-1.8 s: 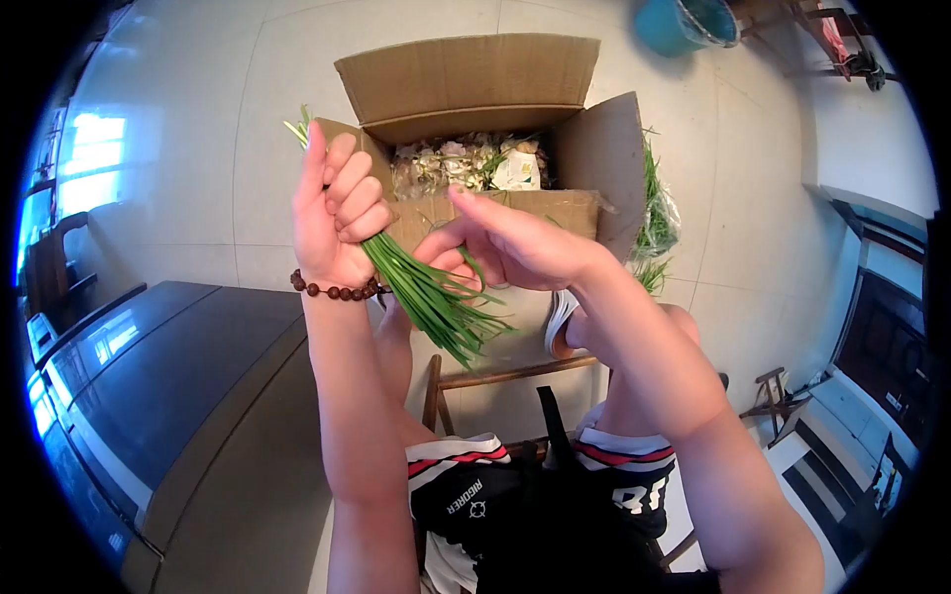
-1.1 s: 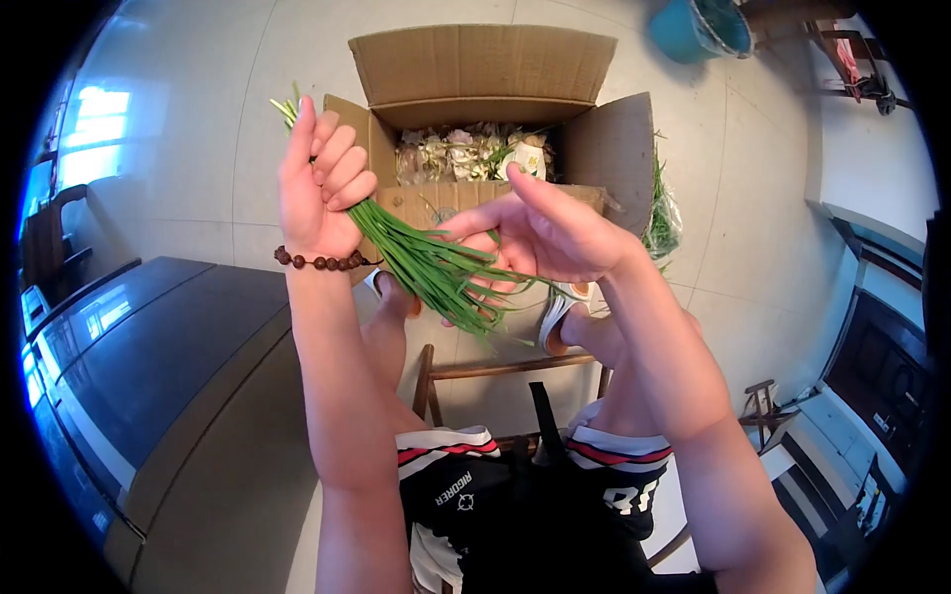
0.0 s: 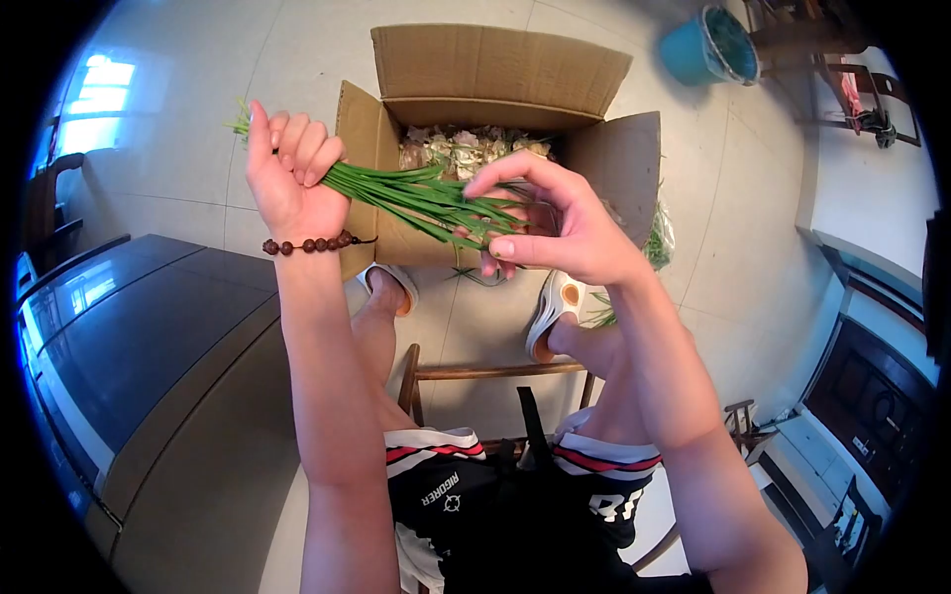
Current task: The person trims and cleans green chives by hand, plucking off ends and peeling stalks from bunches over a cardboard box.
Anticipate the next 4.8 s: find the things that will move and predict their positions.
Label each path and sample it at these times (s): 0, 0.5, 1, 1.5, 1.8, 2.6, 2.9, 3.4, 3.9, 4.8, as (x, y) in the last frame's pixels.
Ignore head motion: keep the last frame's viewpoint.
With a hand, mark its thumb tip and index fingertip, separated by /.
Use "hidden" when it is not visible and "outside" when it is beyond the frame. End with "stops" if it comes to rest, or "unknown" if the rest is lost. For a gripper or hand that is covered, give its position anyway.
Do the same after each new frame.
bunch of green chives: (379, 189) (375, 183) (374, 184) (360, 199) (350, 209) (360, 201) (365, 216) (395, 229) (481, 202) (507, 205)
left hand: (254, 107)/(274, 146) (245, 111)/(267, 150) (245, 111)/(267, 151) (230, 119)/(249, 160) (219, 119)/(239, 162) (222, 121)/(244, 162) (242, 106)/(258, 152) (282, 87)/(297, 140) (488, 114)/(479, 158) (547, 180)/(542, 177)
right hand: (495, 246)/(471, 188) (483, 232)/(481, 211) (496, 221)/(494, 216) (554, 138)/(549, 139) (545, 146)/(533, 145) (569, 191)/(519, 195) (508, 222)/(466, 220) (559, 208)/(478, 238) (523, 171)/(512, 131) (522, 142)/(512, 133)

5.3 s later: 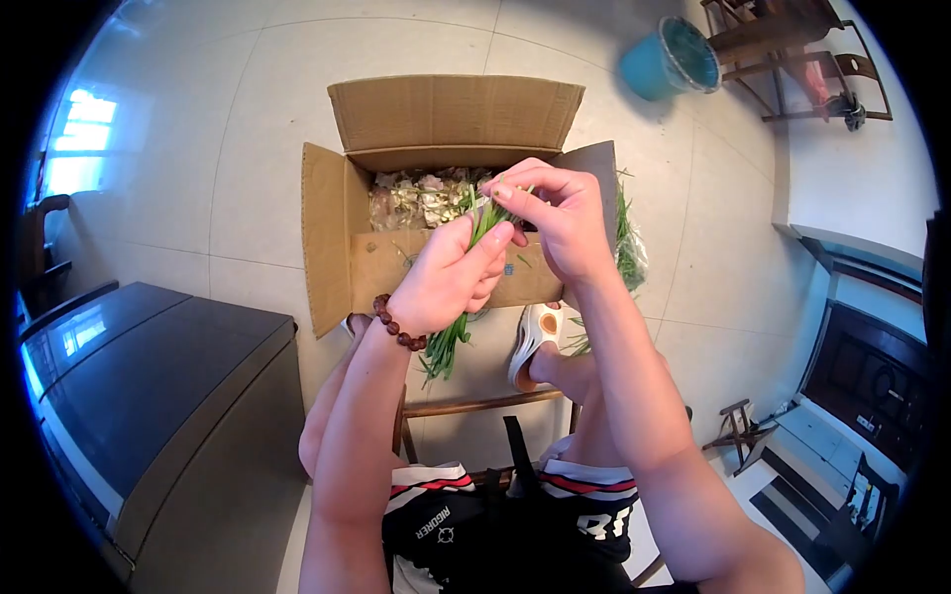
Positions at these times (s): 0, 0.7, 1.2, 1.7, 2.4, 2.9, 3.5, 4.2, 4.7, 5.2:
bunch of green chives: (467, 267) (468, 275) (453, 287) (457, 296) (459, 277) (463, 273) (470, 266) (474, 268) (473, 269) (473, 260)
left hand: (507, 227)/(516, 248) (510, 243)/(517, 258) (509, 260)/(514, 272) (507, 269)/(515, 289) (488, 228)/(516, 238) (480, 219)/(507, 207) (483, 212)/(503, 197) (489, 214)/(510, 214) (499, 227)/(514, 230) (490, 218)/(506, 213)
right hand: (502, 189)/(497, 192) (498, 213)/(493, 205) (504, 219)/(500, 209) (540, 177)/(533, 181) (513, 203)/(504, 190) (512, 189)/(499, 151) (506, 193)/(503, 143) (495, 196)/(493, 176) (552, 153)/(545, 147) (497, 189)/(489, 190)

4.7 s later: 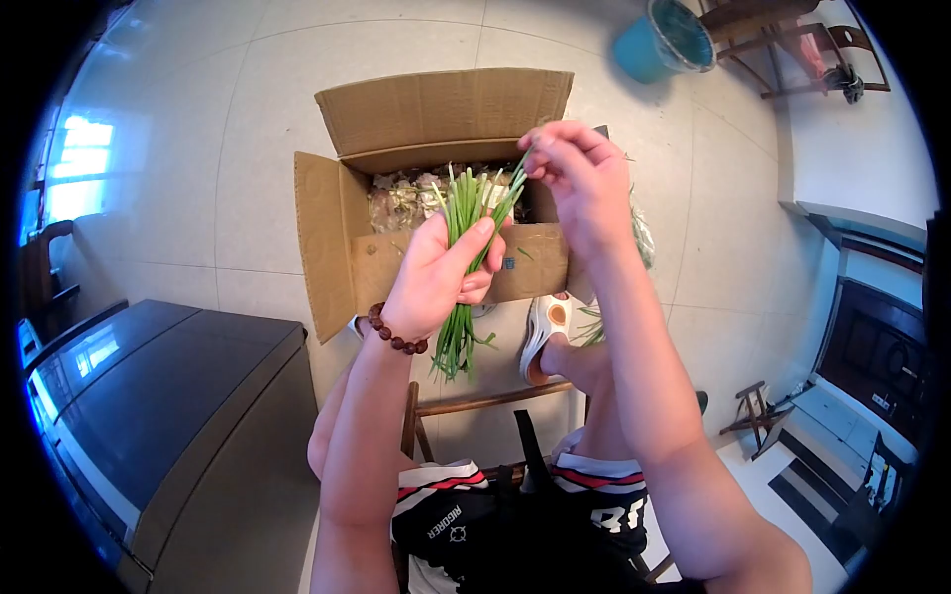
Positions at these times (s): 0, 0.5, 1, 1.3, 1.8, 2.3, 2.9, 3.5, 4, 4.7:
bunch of green chives: (465, 267) (464, 258) (471, 269) (475, 269) (477, 269) (477, 264) (474, 256) (481, 253) (480, 252) (459, 238)
left hand: (488, 223)/(505, 225) (478, 214)/(495, 208) (477, 217)/(504, 215) (478, 218)/(505, 209) (473, 216)/(507, 203) (473, 218)/(507, 205) (471, 215)/(506, 206) (476, 213)/(509, 220) (473, 210)/(501, 231) (461, 199)/(487, 211)
right hand: (537, 143)/(530, 138) (482, 185)/(475, 186) (476, 190)/(482, 190) (481, 191)/(480, 186) (475, 202)/(473, 202) (475, 187)/(473, 191) (477, 174)/(478, 184) (480, 173)/(477, 169) (472, 180)/(473, 194) (492, 181)/(489, 172)

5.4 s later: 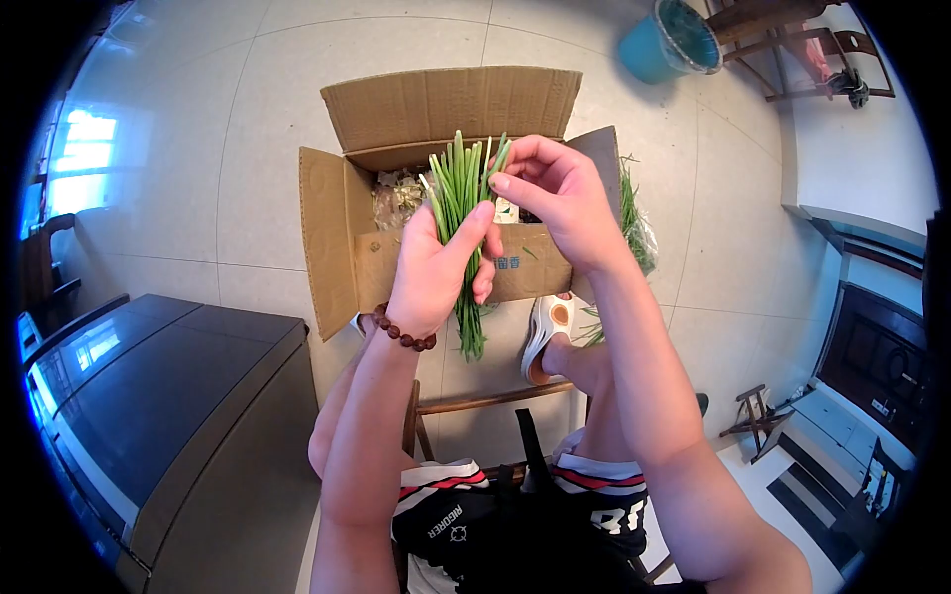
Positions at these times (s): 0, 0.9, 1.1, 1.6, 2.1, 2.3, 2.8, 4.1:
bunch of green chives: (467, 238) (431, 256) (387, 230) (418, 235) (422, 236) (378, 237) (364, 255) outside
left hand: (474, 200)/(486, 207) (464, 229)/(453, 243) (409, 183)/(412, 200) (422, 179)/(437, 197) (417, 178)/(434, 195) (337, 174)/(355, 183) (294, 181)/(315, 185) unknown
right hand: (498, 180)/(500, 161) (714, 133)/(720, 119) (692, 129)/(689, 110) (451, 211)/(450, 183) (452, 189)/(459, 166) (448, 206)/(423, 227) (450, 226)/(417, 255) outside/(491, 585)

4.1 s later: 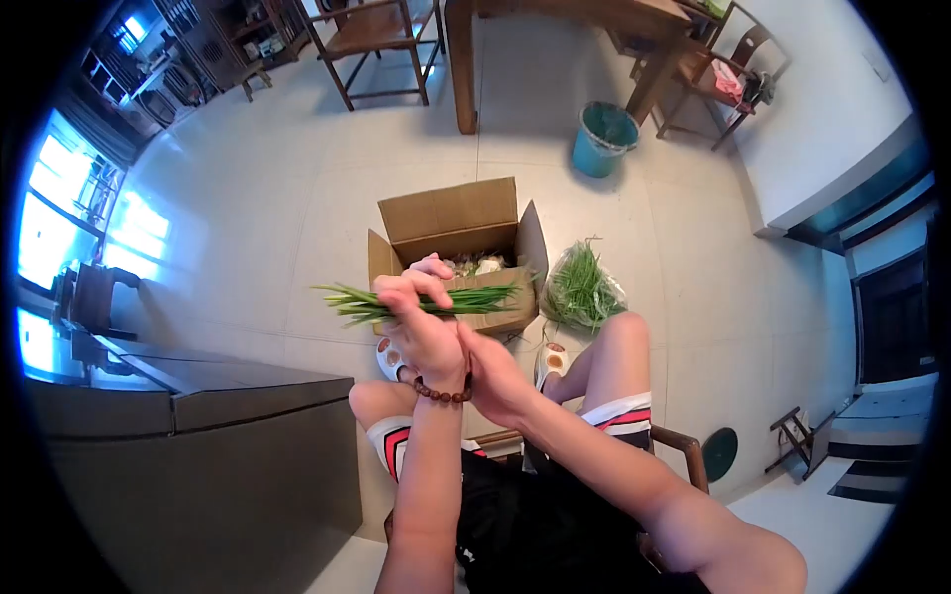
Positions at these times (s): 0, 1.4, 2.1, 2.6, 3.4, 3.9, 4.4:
bunch of green chives: (423, 301) (561, 381) (559, 366) (553, 374) (528, 374) (537, 401) (573, 442)
left hand: (381, 300)/(422, 300) (587, 389)/(583, 368) (597, 360)/(583, 354) (590, 360)/(581, 371) (514, 301)/(519, 338) (492, 301)/(514, 342) (508, 328)/(558, 312)
right hand: (460, 327)/(433, 327) (583, 407)/(600, 331) (605, 328)/(597, 313) (588, 333)/(582, 327) (574, 349)/(549, 338) (562, 368)/(526, 367) (556, 412)/(525, 420)

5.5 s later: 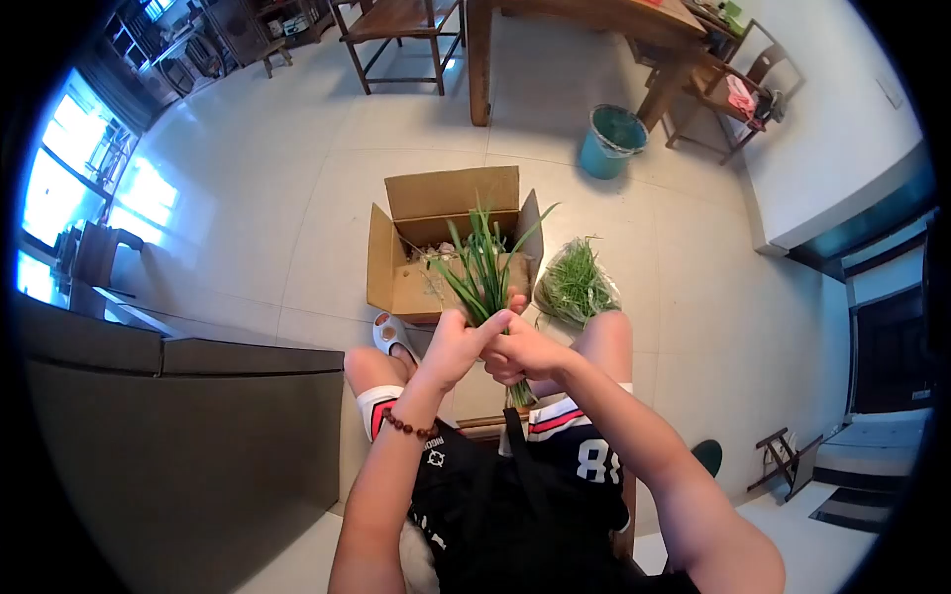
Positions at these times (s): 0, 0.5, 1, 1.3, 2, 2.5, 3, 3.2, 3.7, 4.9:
bunch of green chives: (489, 304) (458, 219) (459, 199) (464, 203) (459, 204) (456, 214) (465, 215) (466, 212) (474, 208) (478, 204)
left hand: (494, 303)/(504, 291) (433, 213)/(441, 211) (419, 199)/(432, 199) (424, 200)/(435, 200) (418, 203)/(421, 206) (381, 188)/(398, 185) (379, 190)/(392, 183) (381, 191)/(390, 184) (372, 197)/(379, 194) (400, 205)/(398, 200)
right hand: (476, 335)/(499, 347) (448, 236)/(470, 244) (446, 214)/(462, 221) (452, 220)/(456, 222) (447, 228)/(452, 227) (444, 240)/(447, 239) (453, 243)/(449, 237) (453, 241)/(450, 232) (465, 239)/(459, 228) (468, 234)/(469, 229)

